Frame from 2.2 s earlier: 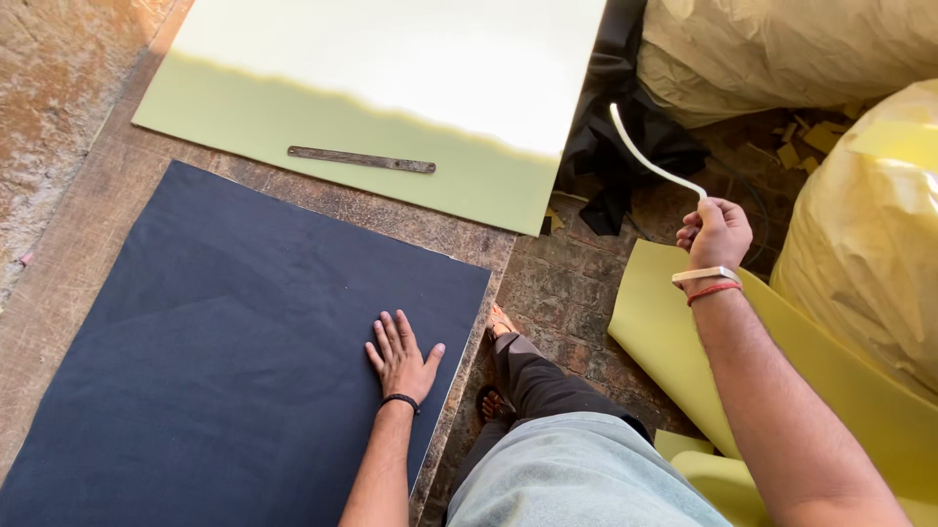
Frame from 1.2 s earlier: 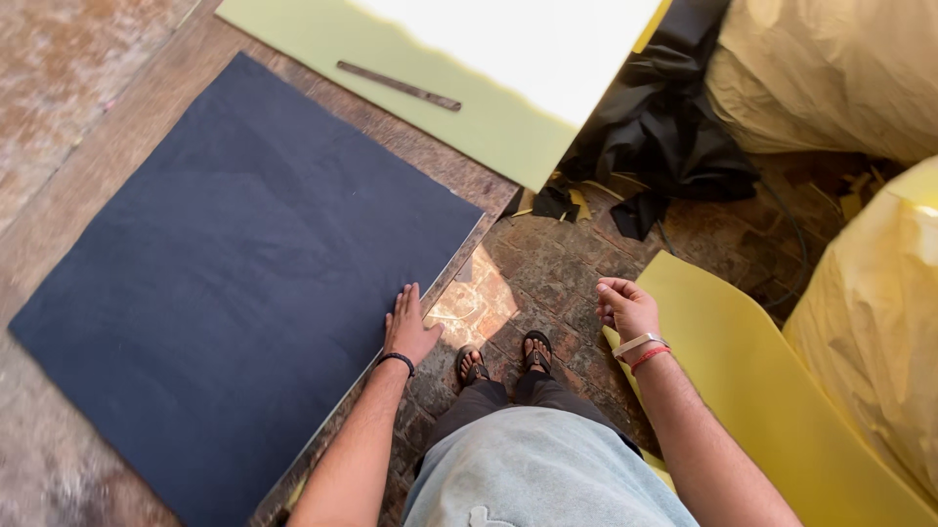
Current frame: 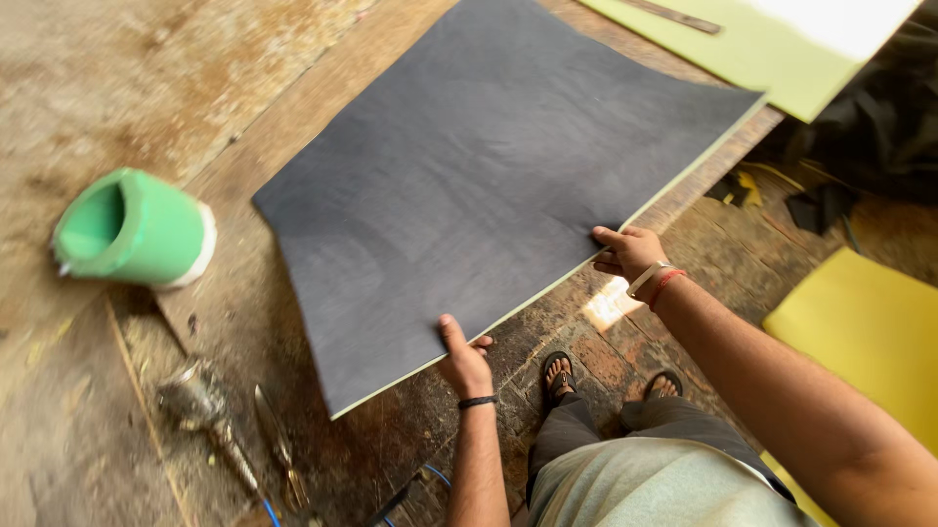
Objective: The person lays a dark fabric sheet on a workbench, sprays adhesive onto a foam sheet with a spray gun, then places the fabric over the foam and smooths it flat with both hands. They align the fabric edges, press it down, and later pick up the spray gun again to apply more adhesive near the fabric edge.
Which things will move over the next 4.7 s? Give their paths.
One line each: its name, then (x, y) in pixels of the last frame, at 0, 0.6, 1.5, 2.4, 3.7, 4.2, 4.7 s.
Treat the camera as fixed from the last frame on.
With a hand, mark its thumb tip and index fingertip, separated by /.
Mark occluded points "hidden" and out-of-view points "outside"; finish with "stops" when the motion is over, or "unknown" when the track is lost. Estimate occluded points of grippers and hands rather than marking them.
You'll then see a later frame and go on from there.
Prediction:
dark fabric-faced foam panel: (476, 198) (683, 338) outside outside hidden hidden hidden
left hand: (442, 322)/(448, 321) outside outside outside (612, 304)/(623, 304) (569, 231)/(578, 231) (618, 126)/(611, 127)
right hand: (597, 229)/(598, 237) outside outside outside (805, 355)/(792, 353) (759, 230)/(748, 231) (712, 69)/(709, 66)

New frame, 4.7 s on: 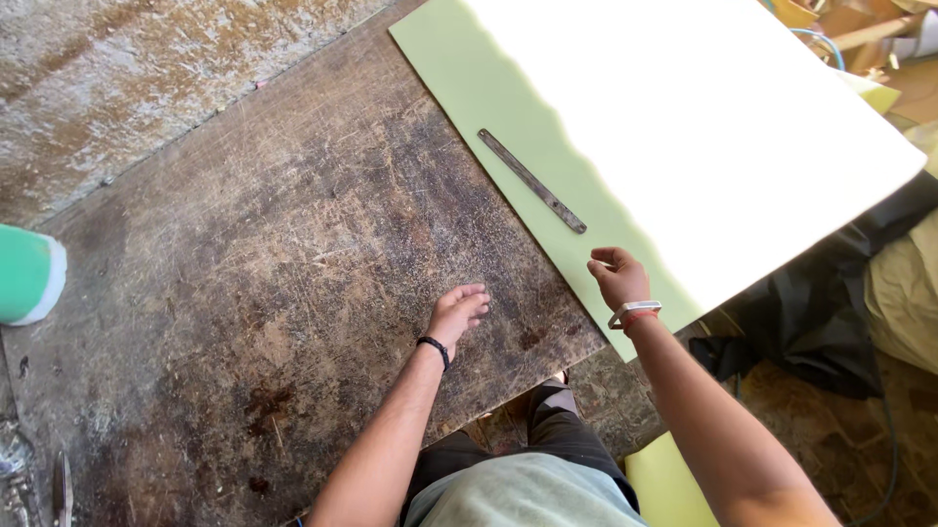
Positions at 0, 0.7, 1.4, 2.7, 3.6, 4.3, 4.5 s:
large pale green foam sheet: (660, 132) (647, 138) (556, 147) (385, 249) (373, 253) stops
steel ruler: (532, 181) (539, 179) (471, 199) (406, 257) (393, 277) (376, 276) (414, 234)
left hand: (479, 298)/(481, 289) (537, 193)/(537, 209) (346, 260)/(347, 265) (207, 383)/(187, 384) (233, 360)/(238, 358) (306, 419)/(322, 436) (330, 425)/(350, 445)
right hand: (591, 264)/(594, 255) (592, 222)/(590, 213) (514, 268)/(513, 259) (438, 322)/(438, 316) (424, 334)/(428, 338) (406, 328)/(407, 328) (440, 297)/(440, 297)

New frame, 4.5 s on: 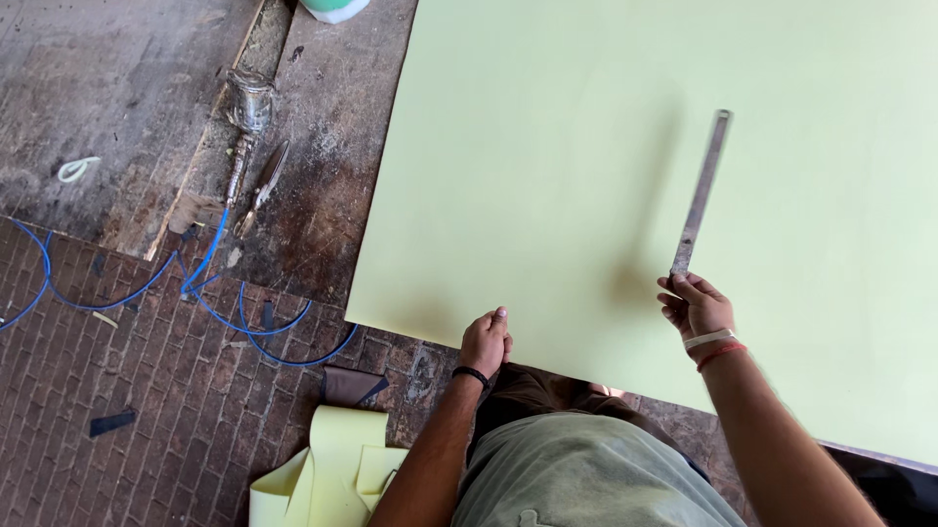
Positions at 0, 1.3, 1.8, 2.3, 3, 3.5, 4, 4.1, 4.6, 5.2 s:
left hand: (501, 307)/(504, 335) outside outside outside outside outside outside outside outside outside
right hand: (678, 278)/(676, 277) outside outside outside outside outside outside outside outside outside

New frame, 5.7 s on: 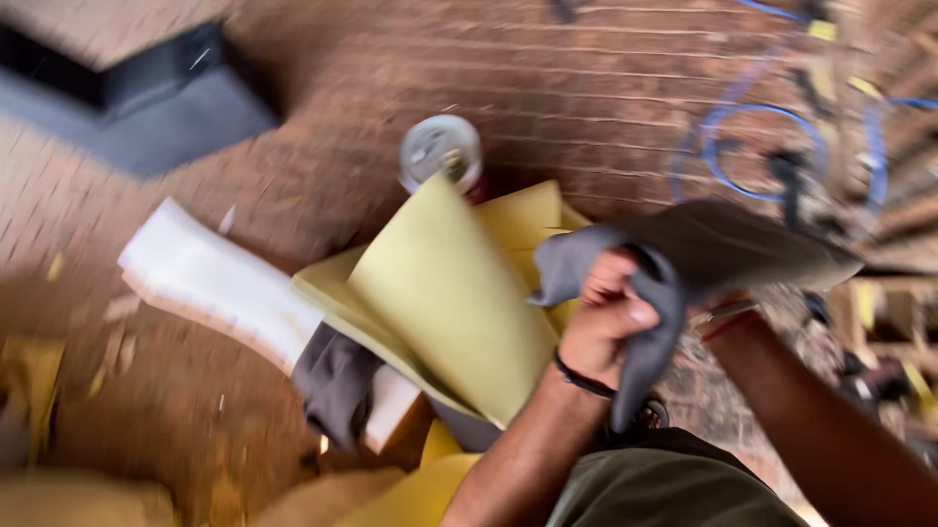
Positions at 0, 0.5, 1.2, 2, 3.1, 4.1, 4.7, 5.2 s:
dark grey fabric sheet: (682, 263) outside outside outside outside outside outside hidden
left hand: (647, 317)/(634, 272) outside outside outside outside outside outside unknown
right hand: (701, 236)/(666, 218) outside outside outside outside outside outside unknown

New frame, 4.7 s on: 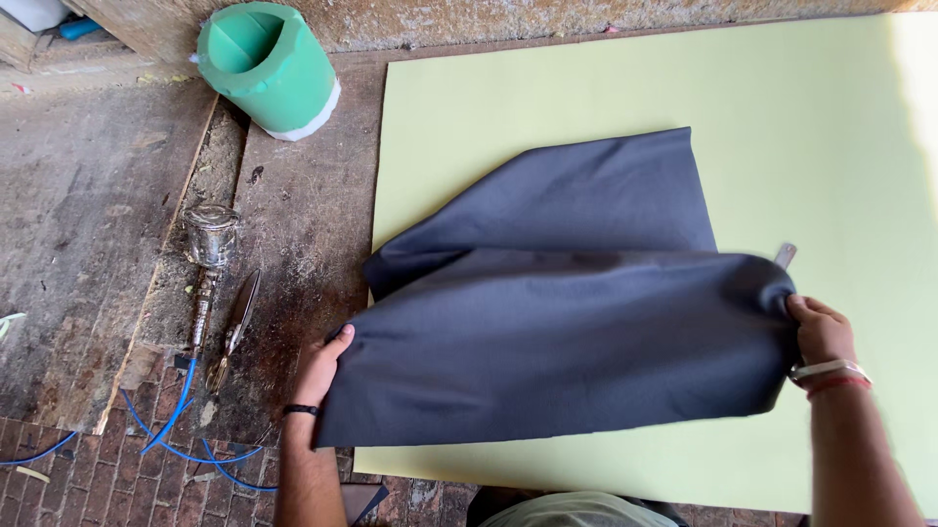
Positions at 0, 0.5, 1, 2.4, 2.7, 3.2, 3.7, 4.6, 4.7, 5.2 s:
steel ruler: (784, 258) (784, 258) hidden (743, 292) (741, 288) (770, 285) (875, 368) stops
dark grey fabric sheet: (564, 300) outside (564, 226) (524, 290) (524, 293) (521, 289) (553, 297) (557, 346) (557, 341) (555, 337)
left hand: (351, 327)/(357, 333) outside (344, 330)/(349, 327) (387, 412)/(371, 415) (384, 412)/(368, 414) (385, 416)/(367, 418) (384, 380)/(380, 383) (339, 398)/(344, 402) (355, 397)/(353, 403) (375, 405)/(363, 405)
right hand: (785, 291)/(773, 292) outside (833, 336)/(828, 340) (702, 337)/(708, 346) (709, 331)/(713, 340) (777, 340)/(806, 330) (705, 409)/(717, 377) (819, 432)/(853, 411) (783, 429)/(804, 409) (765, 418)/(759, 420)

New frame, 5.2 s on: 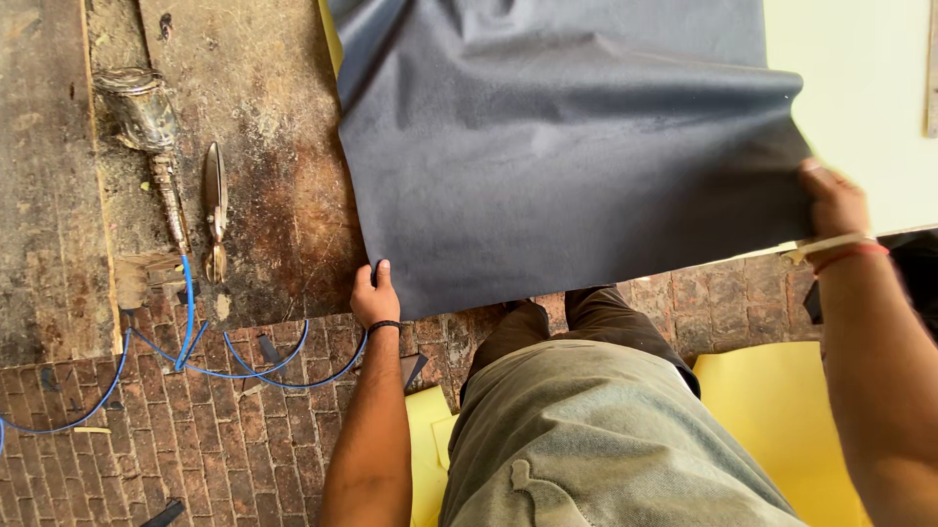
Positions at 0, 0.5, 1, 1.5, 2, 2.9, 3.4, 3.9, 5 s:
dark grey fabric sheet: (564, 132) (562, 132) (558, 124) (546, 111) (547, 118) (533, 113) (539, 113) (532, 108) (546, 70)
left hand: (386, 260)/(374, 264) (388, 264)/(378, 269) (385, 267)/(374, 270) (495, 236)/(464, 203) (536, 213)/(500, 178) (533, 216)/(501, 179) (582, 244)/(561, 195) (644, 190)/(651, 140) (484, 172)/(455, 140)
right hand: (806, 153)/(796, 162) (789, 188)/(795, 195) (796, 193)/(806, 192) (757, 120)/(782, 104) (722, 76)/(735, 75) (781, 215)/(792, 226) (764, 234)/(797, 221) (761, 240)/(785, 216) (562, 212)/(545, 171)

